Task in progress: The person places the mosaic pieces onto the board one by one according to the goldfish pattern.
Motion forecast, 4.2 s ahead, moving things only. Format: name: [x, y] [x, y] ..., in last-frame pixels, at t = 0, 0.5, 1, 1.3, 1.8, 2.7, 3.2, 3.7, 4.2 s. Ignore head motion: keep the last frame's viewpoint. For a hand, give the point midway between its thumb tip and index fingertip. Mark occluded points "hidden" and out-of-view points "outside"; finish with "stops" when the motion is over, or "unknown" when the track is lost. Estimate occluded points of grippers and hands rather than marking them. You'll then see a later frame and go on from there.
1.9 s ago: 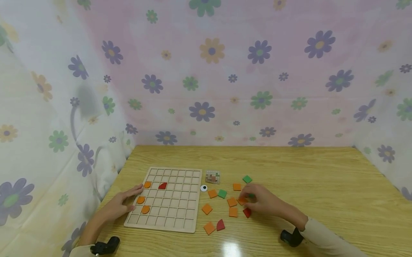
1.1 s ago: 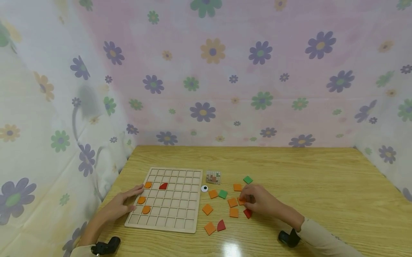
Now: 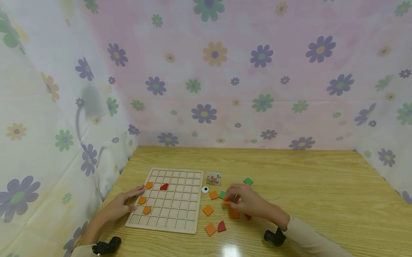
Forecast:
orange square tile: [227, 202] [216, 201] [202, 199] [193, 198] [184, 197] [166, 194] [160, 195] stops
right hand: [230, 204] [219, 203] [205, 201] [198, 200] [188, 199] [169, 197] [164, 196] [164, 197] [168, 201]

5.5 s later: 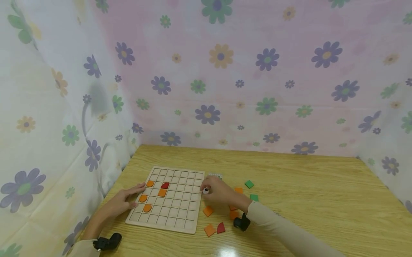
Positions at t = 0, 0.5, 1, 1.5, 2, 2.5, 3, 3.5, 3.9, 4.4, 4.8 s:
round white eye tile: [205, 191] [206, 190] [208, 191] [208, 192] [206, 192] [193, 196] [177, 198] [164, 198] [160, 200] stops
right hand: [205, 195] [207, 193] [210, 193] [208, 194] [207, 196] [194, 198] [177, 201] [164, 201] [162, 201] stops

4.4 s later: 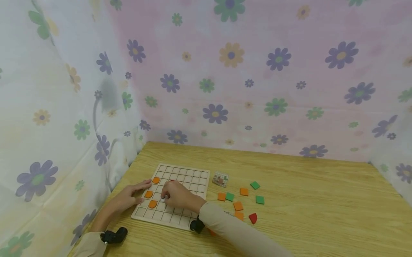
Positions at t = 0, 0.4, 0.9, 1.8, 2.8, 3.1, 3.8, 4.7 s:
right hand: [166, 200] [166, 199] [166, 200] [198, 204] [224, 226] [225, 230] [224, 234] [224, 227]

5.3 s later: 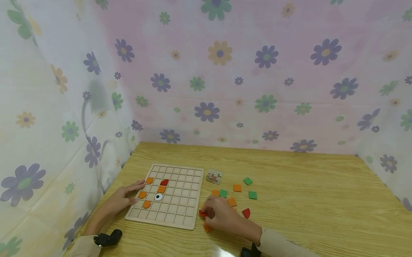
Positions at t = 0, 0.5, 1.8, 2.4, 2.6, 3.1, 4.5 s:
red quarter-circle tile: [203, 213] [189, 210] [167, 207] [158, 205] stops
right hand: [208, 218] [193, 215] [170, 211] [160, 209] [159, 209] [160, 211] [184, 215]

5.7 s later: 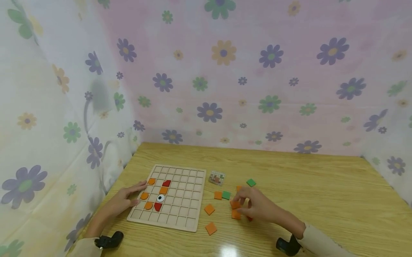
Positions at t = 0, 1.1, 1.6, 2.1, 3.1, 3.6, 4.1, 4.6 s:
orange square tile: [236, 215] [236, 216] [232, 214] [218, 212] [189, 212] [176, 210] [168, 209] [166, 208]
right hand: [238, 208] [239, 220] [236, 218] [222, 215] [192, 215] [179, 214] [171, 212] [169, 212]

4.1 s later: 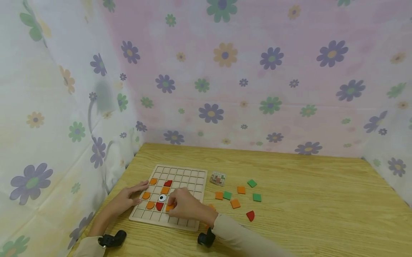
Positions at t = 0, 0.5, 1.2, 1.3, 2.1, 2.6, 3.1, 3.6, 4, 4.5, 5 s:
orange square tile: [212, 229] [212, 229] [212, 229] [212, 229] [212, 229] [212, 229] [212, 230] [212, 229] [212, 225] [202, 217] [190, 212]
right hand: [172, 211] [170, 211] [169, 213] [170, 215] [203, 221] [218, 230] [214, 233] [215, 231] [214, 227] [204, 220] [192, 216]

